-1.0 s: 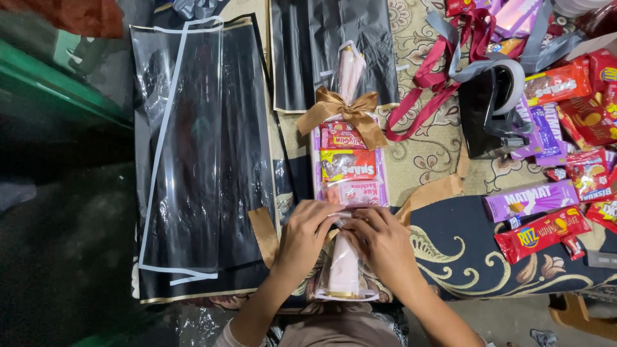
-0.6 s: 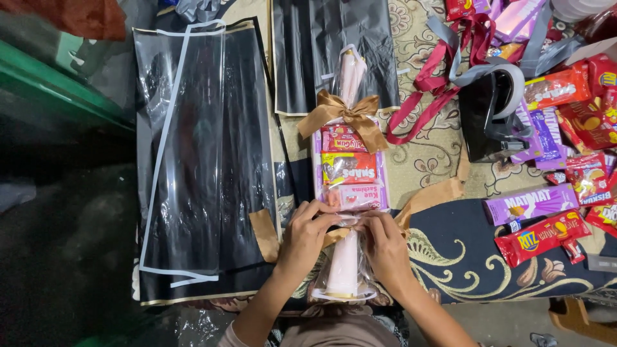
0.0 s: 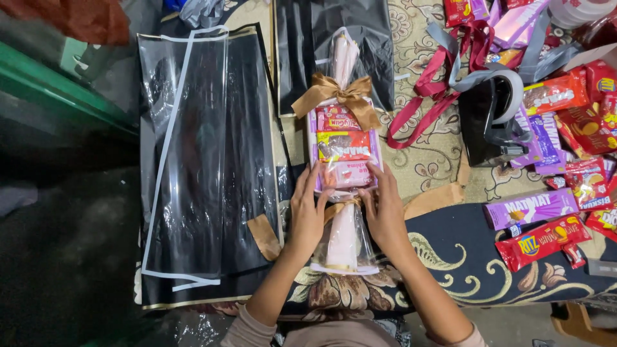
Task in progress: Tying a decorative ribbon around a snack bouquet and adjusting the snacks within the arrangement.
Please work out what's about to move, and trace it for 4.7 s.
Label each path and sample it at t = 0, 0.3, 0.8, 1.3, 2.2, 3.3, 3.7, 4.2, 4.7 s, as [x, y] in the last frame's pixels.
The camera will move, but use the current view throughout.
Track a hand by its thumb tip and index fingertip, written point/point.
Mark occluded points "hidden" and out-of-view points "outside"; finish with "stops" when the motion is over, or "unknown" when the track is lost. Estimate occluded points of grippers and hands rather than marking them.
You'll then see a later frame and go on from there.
wrapped snack bouquet with gold bow: [344, 154] [342, 153] [346, 158] [344, 128] [345, 133] stops
long gold satin ribbon: [339, 205] [339, 205] [339, 205] [339, 205] [346, 181] [347, 183] [349, 184] [351, 183] [347, 181]
left hand: [331, 190]/[316, 162] [345, 196]/[350, 167] [341, 194]/[313, 166] [341, 160]/[314, 140] [331, 180]/[331, 182] [339, 196]/[331, 197] [340, 199]/[336, 195] [349, 204]/[334, 189] [347, 207]/[333, 190]
right hand: [358, 190]/[367, 161] [349, 190]/[347, 160] [352, 184]/[381, 154] [355, 156]/[379, 136] [370, 183]/[364, 183] [368, 194]/[370, 193] [353, 200]/[348, 205] [358, 188]/[354, 184] [356, 186]/[356, 185]

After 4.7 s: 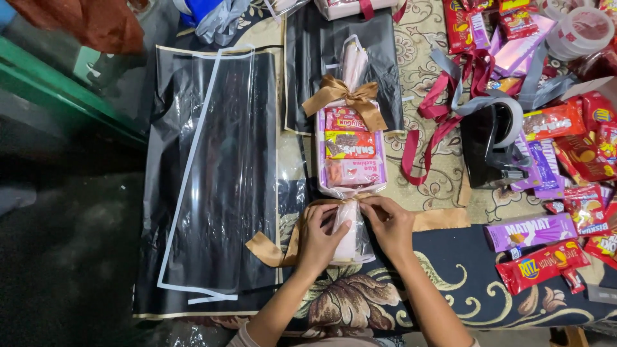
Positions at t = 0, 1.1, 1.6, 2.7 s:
left hand: [350, 224]/[336, 207] [337, 202]/[336, 204] [329, 200]/[327, 192] [327, 207]/[320, 212]
right hand: [359, 204]/[360, 203] [357, 207]/[357, 203] [356, 201]/[360, 201] [386, 213]/[387, 210]

